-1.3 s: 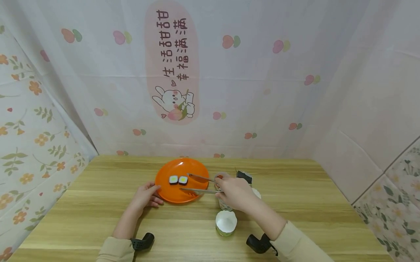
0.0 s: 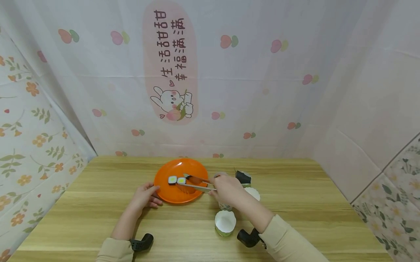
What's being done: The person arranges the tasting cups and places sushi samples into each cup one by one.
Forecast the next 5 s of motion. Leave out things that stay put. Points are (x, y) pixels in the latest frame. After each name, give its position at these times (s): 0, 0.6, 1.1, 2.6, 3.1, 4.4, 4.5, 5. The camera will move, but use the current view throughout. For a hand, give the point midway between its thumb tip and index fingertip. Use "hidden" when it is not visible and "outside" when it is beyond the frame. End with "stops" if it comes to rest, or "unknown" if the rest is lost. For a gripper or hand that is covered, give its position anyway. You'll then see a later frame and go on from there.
metal serving tongs: (210, 186) (209, 185) (210, 187) (214, 190) (218, 191) (241, 186) (244, 186) (256, 186)
sushi roll with yellow center: (182, 180) (181, 180) (181, 182) (183, 183) (183, 182) (203, 174) (205, 173) (216, 175)
right hand: (210, 189) (209, 189) (211, 191) (216, 193) (219, 194) (249, 190) (251, 190) (264, 191)

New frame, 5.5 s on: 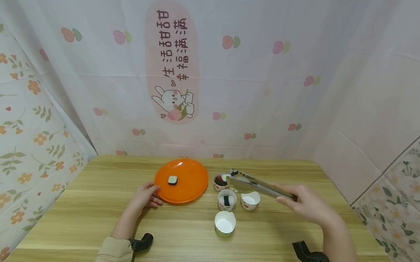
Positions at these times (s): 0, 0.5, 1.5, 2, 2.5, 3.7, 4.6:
metal serving tongs: (267, 188) (280, 191) (290, 199) (286, 200) (282, 196) (242, 191) (224, 189)
sushi roll with yellow center: (226, 178) (239, 181) (249, 192) (247, 201) (247, 201) (247, 201) hidden
right hand: (276, 193) (290, 194) (299, 204) (294, 205) (292, 202) (250, 193) (228, 188)

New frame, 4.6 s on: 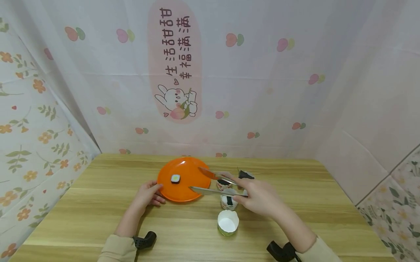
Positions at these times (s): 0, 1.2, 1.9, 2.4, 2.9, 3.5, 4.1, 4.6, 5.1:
metal serving tongs: (227, 188) (215, 182) (210, 181) (207, 181) (204, 181) (201, 183) (201, 184) (204, 186) (207, 186)
right hand: (231, 187) (218, 184) (210, 183) (207, 184) (205, 183) (203, 188) (204, 190) stops

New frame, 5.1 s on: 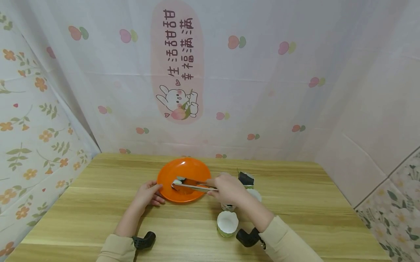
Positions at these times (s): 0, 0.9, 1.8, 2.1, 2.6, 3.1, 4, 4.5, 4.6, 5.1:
metal serving tongs: (207, 187) (217, 189) (233, 193) (239, 196) (248, 198) (258, 201) (268, 211) stops
sushi roll with green center: (177, 183) (181, 185) (194, 187) (199, 190) (207, 195) (216, 200) (226, 213) (225, 218) (225, 219) (222, 224)
right hand: (207, 191) (221, 193) (239, 197) (246, 202) (256, 203) (269, 206) (277, 214) stops

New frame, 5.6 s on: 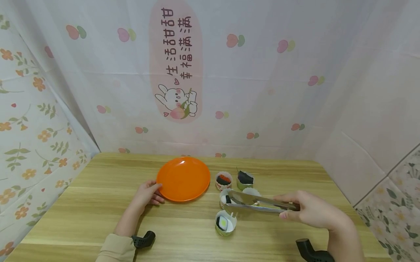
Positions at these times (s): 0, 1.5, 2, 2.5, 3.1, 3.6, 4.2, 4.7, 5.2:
metal serving tongs: (268, 205) (272, 183) (276, 182) (277, 182) (280, 182) (280, 183) (280, 185) (278, 187) (278, 189)
right hand: (277, 208) (277, 188) (279, 186) (281, 184) (285, 184) (286, 184) (286, 186) stops

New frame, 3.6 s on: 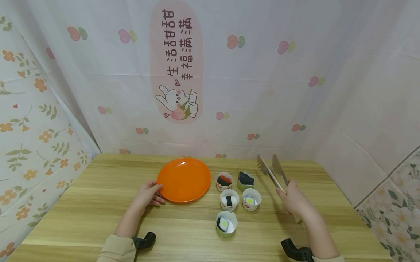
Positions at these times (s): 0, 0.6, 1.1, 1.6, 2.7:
metal serving tongs: (281, 183) (280, 186) (279, 188) (278, 190) (276, 192)

